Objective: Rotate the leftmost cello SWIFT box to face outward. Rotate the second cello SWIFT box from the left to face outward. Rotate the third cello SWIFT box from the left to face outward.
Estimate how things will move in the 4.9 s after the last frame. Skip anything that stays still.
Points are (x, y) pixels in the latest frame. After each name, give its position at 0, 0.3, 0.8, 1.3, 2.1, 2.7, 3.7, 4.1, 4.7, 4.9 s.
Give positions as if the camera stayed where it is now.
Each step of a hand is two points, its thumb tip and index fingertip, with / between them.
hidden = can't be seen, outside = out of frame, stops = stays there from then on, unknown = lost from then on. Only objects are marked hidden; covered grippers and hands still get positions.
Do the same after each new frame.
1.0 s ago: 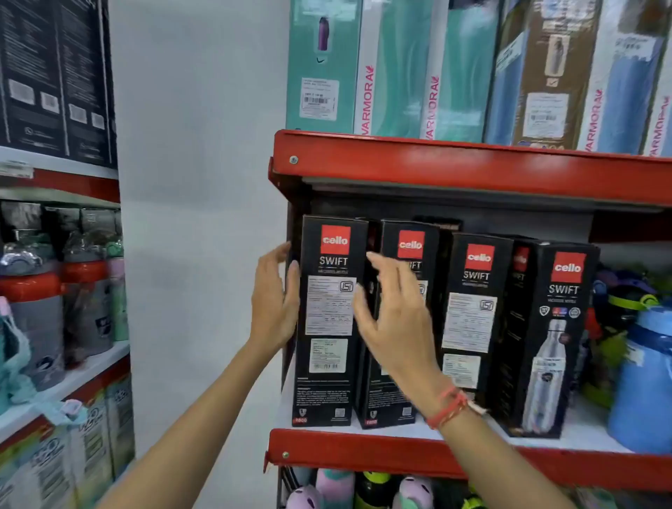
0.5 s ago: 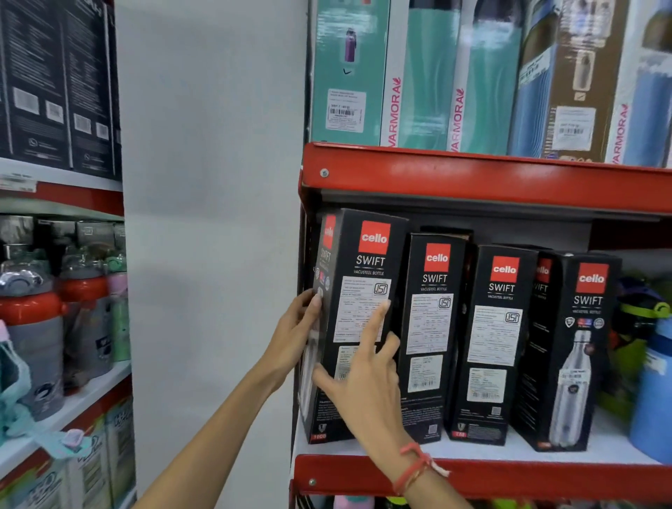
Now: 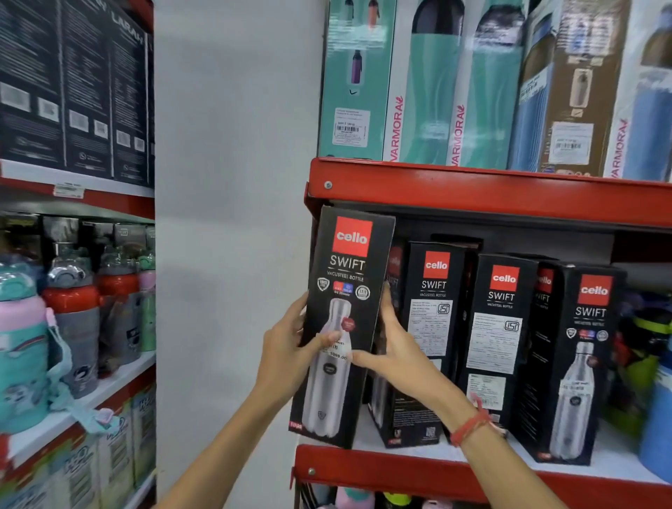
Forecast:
black cello SWIFT bottle box: (422, 343) (422, 343) (419, 338) (444, 339) (434, 338) (423, 339) stops
black cello SWIFT bottle box: (494, 346) (494, 346) (494, 346) (494, 346) (494, 346) (494, 348) (518, 343) (493, 351) (502, 351) (504, 351)
left hand: (339, 335)/(320, 291) (342, 333)/(322, 298) (337, 338)/(317, 308) (394, 335)/(370, 294) (425, 350)/(389, 292) (416, 347)/(388, 300) (544, 388)/(493, 295) (500, 377)/(475, 307) (479, 351)/(462, 315) (382, 335)/(384, 317)
right hand: (342, 353)/(381, 276) (348, 346)/(376, 280) (386, 318)/(432, 290) (412, 345)/(488, 286) (450, 340)/(471, 276) (464, 334)/(502, 305) (553, 351)/(583, 278) (516, 348)/(544, 293) (520, 318)/(533, 279) (421, 332)/(414, 309)

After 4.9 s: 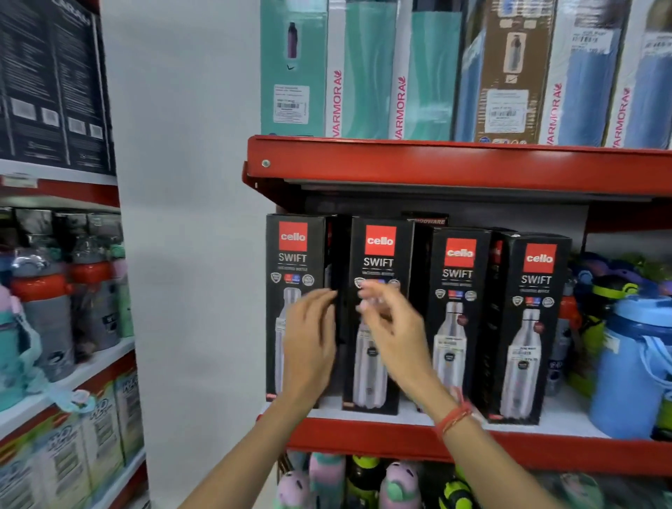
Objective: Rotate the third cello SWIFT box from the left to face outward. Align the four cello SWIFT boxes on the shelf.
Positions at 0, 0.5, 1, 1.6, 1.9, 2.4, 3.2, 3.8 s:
black cello SWIFT bottle box: (293, 304) (296, 313) (299, 319) stops
black cello SWIFT bottle box: (376, 313) (376, 313) (376, 313) (379, 315) (382, 319) (387, 323) stops
black cello SWIFT bottle box: (455, 321) (455, 321) (455, 321) (455, 321) (455, 321) (455, 321) (466, 328) (466, 339)
left hand: (330, 309)/(333, 291) (252, 332)/(266, 313) (254, 351)/(269, 322) (363, 349)/(345, 328) (346, 355)/(347, 334) (371, 367)/(354, 339) (447, 361)/(428, 345) (509, 375)/(505, 362)
right hand: (365, 304)/(358, 282) (303, 334)/(326, 310) (307, 351)/(332, 319) (404, 349)/(412, 327) (411, 355)/(415, 329) (436, 365)/(426, 336) (500, 366)/(492, 339) (556, 372)/(556, 353)

